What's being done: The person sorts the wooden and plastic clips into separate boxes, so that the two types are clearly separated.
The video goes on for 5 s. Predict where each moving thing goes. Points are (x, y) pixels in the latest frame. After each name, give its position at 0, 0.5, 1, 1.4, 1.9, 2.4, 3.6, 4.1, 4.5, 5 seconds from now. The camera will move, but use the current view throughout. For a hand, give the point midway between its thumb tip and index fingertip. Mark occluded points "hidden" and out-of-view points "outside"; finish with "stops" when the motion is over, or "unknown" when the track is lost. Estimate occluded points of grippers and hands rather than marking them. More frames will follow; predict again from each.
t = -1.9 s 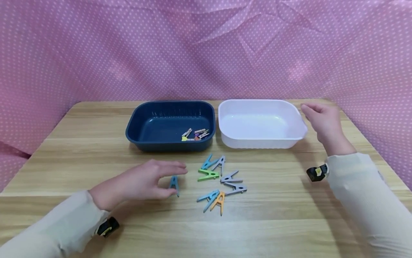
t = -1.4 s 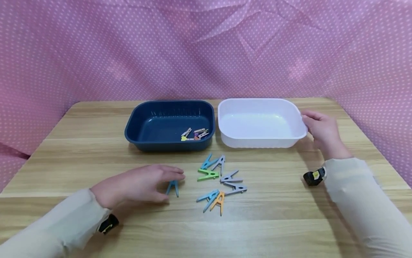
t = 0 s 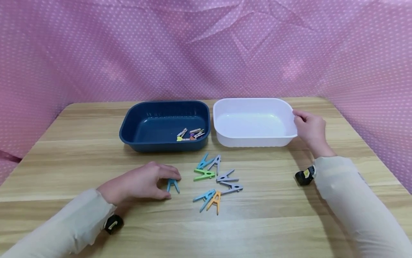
blue plastic clip: (173, 185) (184, 180) (201, 171) (207, 162) (217, 156) (226, 146) (231, 119) (234, 117) (232, 133) (232, 133)
left hand: (175, 188) (184, 181) (202, 172) (208, 163) (218, 157) (227, 147) (232, 121) (235, 118) (227, 110) (214, 122)

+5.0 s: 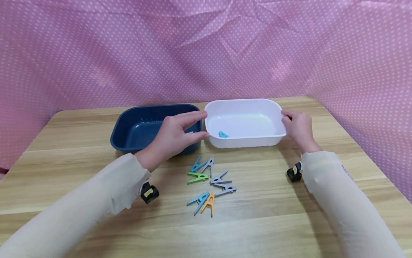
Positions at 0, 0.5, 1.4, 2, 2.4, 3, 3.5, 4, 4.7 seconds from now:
left hand: (205, 125) (194, 146) (194, 172) (193, 176) (192, 175) (191, 175) (191, 175) (191, 174) (193, 169)

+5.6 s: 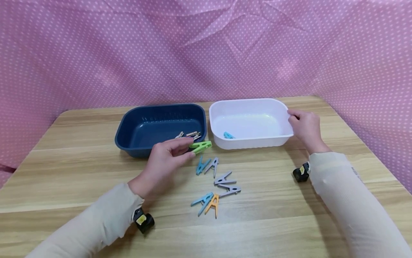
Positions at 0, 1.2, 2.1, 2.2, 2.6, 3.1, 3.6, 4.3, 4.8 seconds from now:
green plastic clip: (202, 146) (212, 119) (223, 116) (225, 117) (224, 135) stops
left hand: (192, 148) (202, 120) (215, 118) (216, 119) (219, 124) (216, 124) (213, 132) (211, 153) (207, 168)

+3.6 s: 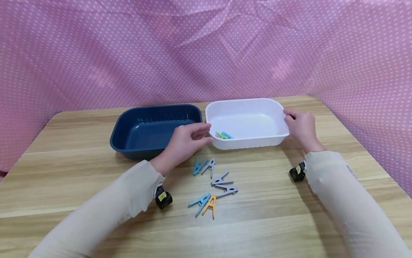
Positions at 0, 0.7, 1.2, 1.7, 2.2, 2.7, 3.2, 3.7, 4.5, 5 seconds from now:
blue plastic clip: (202, 202) (202, 202) (202, 202) (202, 202) (202, 202) (202, 202) (201, 200) (201, 198) (202, 194) (200, 184)
left hand: (210, 133) (208, 154) (203, 169) (199, 186) (198, 196) (199, 199) (197, 197) (197, 195) (197, 190) (194, 181)

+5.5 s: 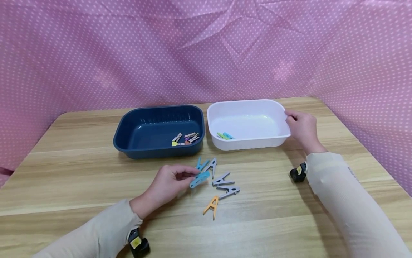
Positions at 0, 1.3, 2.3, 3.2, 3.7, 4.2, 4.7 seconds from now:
blue plastic clip: (200, 178) (198, 168) (207, 149) (216, 139) (221, 130) (226, 131) (231, 121)
left hand: (194, 176) (193, 164) (201, 148) (210, 138) (214, 127) (219, 122) (212, 124)

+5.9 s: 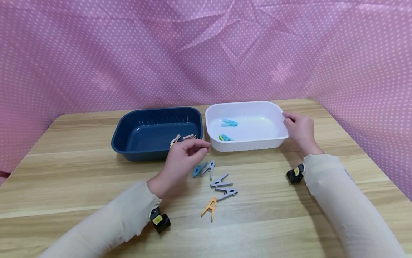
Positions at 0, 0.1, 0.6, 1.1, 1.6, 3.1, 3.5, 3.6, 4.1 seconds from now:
left hand: (206, 148) (205, 151) (208, 171) (209, 179) (211, 192) (209, 199) (209, 198) (209, 198) (209, 195)

